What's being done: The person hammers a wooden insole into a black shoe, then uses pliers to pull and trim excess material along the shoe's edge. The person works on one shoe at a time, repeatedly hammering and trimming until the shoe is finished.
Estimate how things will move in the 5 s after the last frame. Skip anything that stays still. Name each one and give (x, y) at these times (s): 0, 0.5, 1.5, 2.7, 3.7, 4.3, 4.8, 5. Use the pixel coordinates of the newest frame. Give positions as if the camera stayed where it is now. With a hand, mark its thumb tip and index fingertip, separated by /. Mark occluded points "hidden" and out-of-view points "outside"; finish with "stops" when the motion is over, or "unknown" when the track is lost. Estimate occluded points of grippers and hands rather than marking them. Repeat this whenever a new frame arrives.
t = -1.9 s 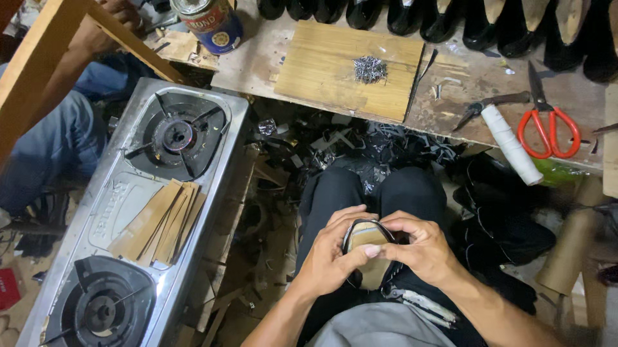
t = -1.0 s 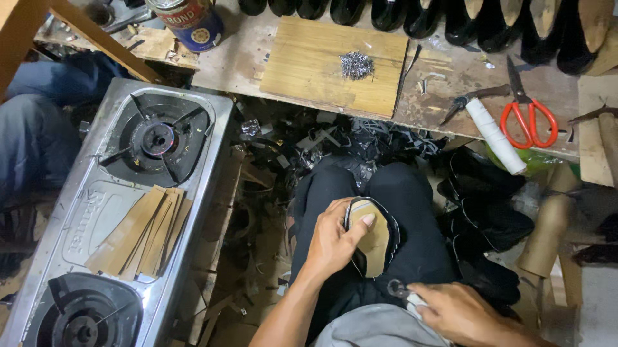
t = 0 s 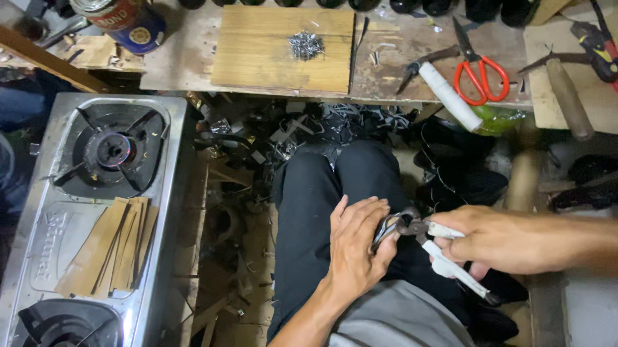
black shoe on wooden last: (384, 234) (404, 246) (374, 215) (371, 214) (376, 216) (383, 216) stops
white-handled lasting pliers: (439, 243) (459, 252) (410, 223) (413, 222) (419, 221) (429, 227) (435, 226) (425, 221)
left hand: (392, 237)/(386, 209) (410, 254)/(409, 221) (380, 214)/(377, 189) (373, 205)/(376, 180) (378, 211)/(385, 185) (386, 217)/(393, 189) stops
right hand: (445, 250)/(436, 248) (470, 255)/(468, 260) (403, 230)/(414, 231) (409, 225)/(399, 231) (406, 223)/(407, 231) (416, 229)/(422, 237) (420, 230)/(432, 241) (409, 225)/(423, 235)

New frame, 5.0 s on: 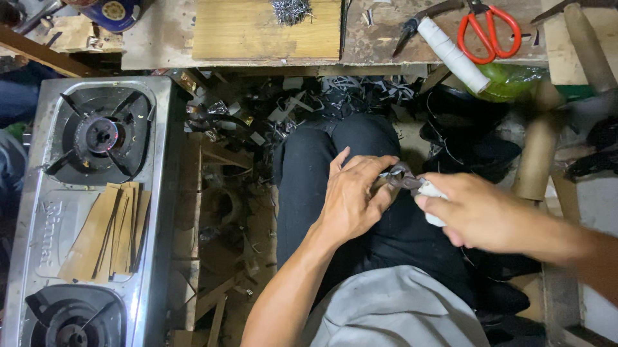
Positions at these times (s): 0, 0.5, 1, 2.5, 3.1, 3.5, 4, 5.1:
black shoe on wooden last: (381, 188) (374, 199) (374, 199) (356, 202) (353, 196) (352, 197) (329, 183) (331, 188)
white-handled lasting pliers: (425, 193) (411, 191) (407, 190) (371, 178) (360, 177) (359, 177) (404, 258) (404, 258)
left hand: (387, 191)/(394, 160) (374, 180)/(381, 147) (370, 171)/(381, 150) (348, 178)/(355, 150) (343, 174)/(346, 142) (338, 174)/(341, 143) (301, 160)/(294, 134) (299, 186)/(305, 173)
right hand: (410, 198)/(424, 209) (405, 200)/(411, 204) (398, 195)/(407, 201) (372, 188)/(382, 191) (377, 196)/(384, 189) (380, 199)/(384, 196) (416, 214)/(409, 204) (373, 222)/(381, 195)

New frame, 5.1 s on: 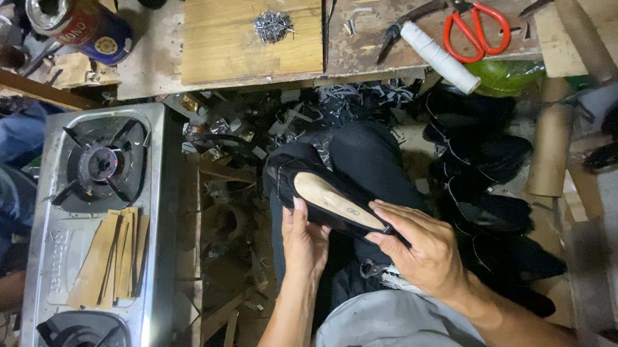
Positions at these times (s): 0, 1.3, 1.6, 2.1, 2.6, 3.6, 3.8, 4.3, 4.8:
black shoe on wooden last: (326, 200) (320, 214) (350, 252) (354, 254) (363, 270) (340, 181) (340, 185) (333, 191) (333, 184)
white-handled lasting pliers: (391, 278) (391, 278) (391, 278) (391, 278) (391, 278) (395, 255) (409, 199) (393, 183) (384, 172)
left hand: (296, 200)/(301, 186) (294, 214)/(298, 199) (324, 250)/(331, 223) (321, 244)/(321, 240) (322, 254)/(345, 244) (368, 201)/(357, 175) (366, 202)/(355, 180) (366, 198)/(357, 187) (367, 193)/(356, 177)
right hand: (371, 234)/(377, 205) (373, 266)/(368, 228) (378, 232)/(369, 227) (389, 234)/(391, 230) (399, 247)/(395, 242) (402, 272)/(397, 233) (409, 228)/(406, 211) (401, 189)/(395, 189) (389, 184)/(390, 177)

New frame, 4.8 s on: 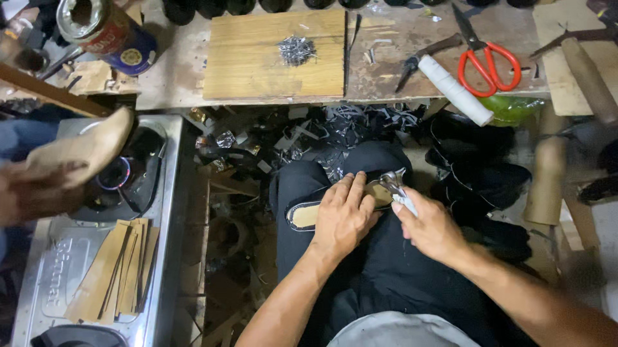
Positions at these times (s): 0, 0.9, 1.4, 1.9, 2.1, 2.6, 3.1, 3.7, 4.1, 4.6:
black shoe on wooden last: (343, 204) (346, 207) (343, 207) (341, 210) (337, 205) (347, 187) (364, 193) (351, 183) (356, 180) (359, 180)
white-handled lasting pliers: (402, 198) (456, 190) (409, 202) (448, 224) (469, 216) (356, 251) (359, 276) (326, 249) (334, 244) (354, 250)
left hand: (376, 215)/(367, 198) (375, 222)/(367, 206) (375, 221)/(367, 204) (392, 217)/(378, 188) (399, 190)/(379, 171) (317, 222)/(306, 202) (333, 241)/(330, 225) (323, 222)/(313, 204) (329, 219)/(328, 196) (335, 221)/(330, 198)
right hand: (398, 207)/(398, 199) (423, 194)/(415, 200) (400, 208)/(403, 218) (428, 217)/(425, 192) (442, 214)/(438, 176) (359, 250)/(346, 241) (371, 260)/(360, 242) (344, 233)/(343, 222) (362, 241)/(361, 223) (370, 237)/(363, 227)

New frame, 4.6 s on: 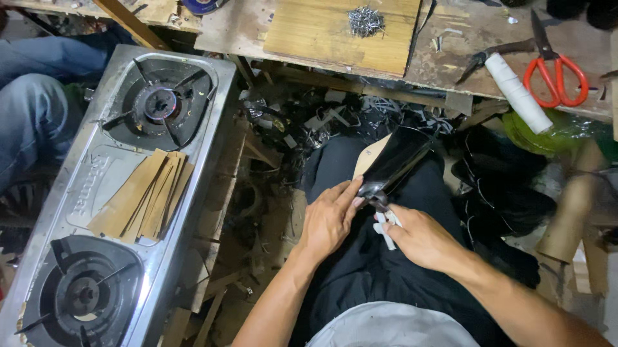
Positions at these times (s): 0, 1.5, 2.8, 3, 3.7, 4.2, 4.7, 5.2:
black shoe on wooden last: (392, 166) (388, 168) (367, 198) (371, 231) (401, 226) (408, 237) stops
white-handled lasting pliers: (386, 222) (405, 213) (426, 260) (444, 230) (442, 220) (438, 205) (454, 226) (437, 205)
left hand: (359, 201)/(359, 178) (350, 196)/(346, 164) (327, 188)/(332, 184) (319, 192)/(327, 162) (415, 210)/(403, 177) (424, 220)/(414, 176) (418, 204)/(419, 180) (414, 194)/(419, 171)
right hand: (388, 226)/(382, 216) (388, 213)/(390, 209) (408, 254)/(425, 228) (425, 245)/(415, 228) (438, 228)/(427, 216) (461, 221)/(439, 193) (446, 230)/(447, 228) (457, 223)/(437, 187)

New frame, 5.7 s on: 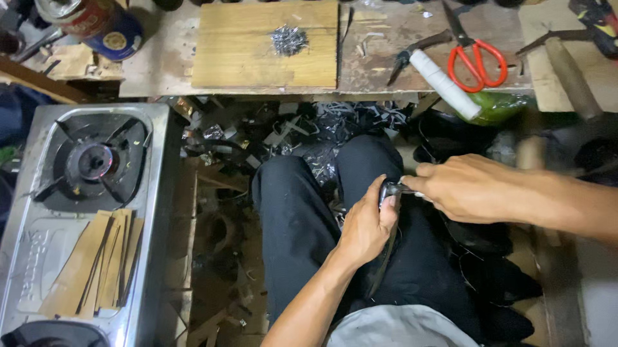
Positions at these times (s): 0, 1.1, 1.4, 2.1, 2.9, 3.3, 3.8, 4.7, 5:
black shoe on wooden last: (384, 241) (381, 242) (383, 243) (388, 245) (384, 242) (386, 250) (382, 250) (381, 246) (377, 252)
white-handled lasting pliers: (410, 190) (389, 190) (397, 186) (414, 201) (410, 208) (421, 210) (418, 216) (406, 222) (405, 232)
left hand: (392, 199)/(382, 176) (373, 205)/(375, 182) (377, 206)/(381, 181) (391, 207)/(386, 178) (384, 200)/(388, 179) (395, 205)/(390, 183) (392, 207)/(388, 186) (383, 210)/(386, 186) (376, 214)/(377, 192)
right hand: (430, 200)/(404, 183) (387, 198)/(385, 169) (393, 195)/(391, 170) (440, 224)/(416, 189) (421, 225)/(414, 194) (432, 227)/(416, 197) (424, 228)/(412, 200) (417, 240)/(413, 213) (407, 247)/(400, 215)

